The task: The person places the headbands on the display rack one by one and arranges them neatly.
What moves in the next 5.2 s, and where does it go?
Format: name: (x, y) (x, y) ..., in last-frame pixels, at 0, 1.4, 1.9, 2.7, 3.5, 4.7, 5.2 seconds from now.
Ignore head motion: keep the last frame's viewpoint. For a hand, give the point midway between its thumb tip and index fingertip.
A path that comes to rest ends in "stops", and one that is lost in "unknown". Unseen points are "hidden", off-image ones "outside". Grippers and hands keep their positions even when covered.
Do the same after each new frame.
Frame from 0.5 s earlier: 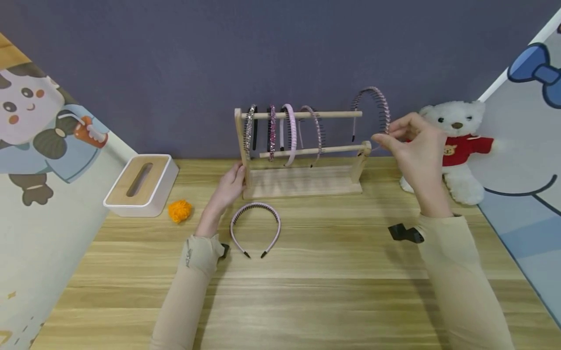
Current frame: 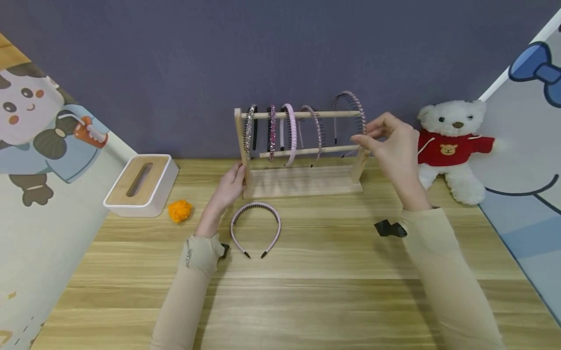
mauve toothed headband: (356, 104) (336, 116) stops
light pink toothed headband: (256, 224) (256, 224) (256, 224) (255, 224) (257, 227) (288, 205) (313, 192)
right hand: (363, 133) (348, 143) (309, 185) (275, 221) (274, 219) (311, 198) (338, 190)

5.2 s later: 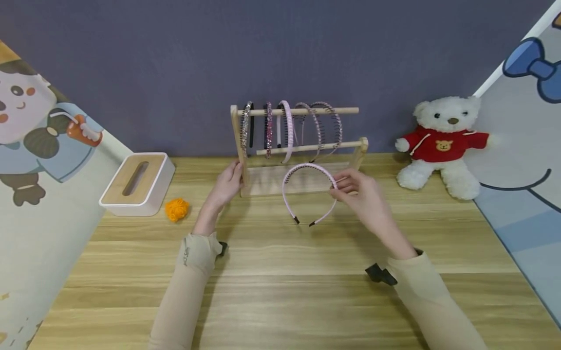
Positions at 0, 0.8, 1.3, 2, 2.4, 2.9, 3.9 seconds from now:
light pink toothed headband: (309, 189) (338, 172) (362, 160) (380, 137) (382, 121) (371, 112) (350, 115)
right hand: (334, 187) (366, 174) (390, 167) (400, 151) (398, 137) (384, 127) (361, 129)

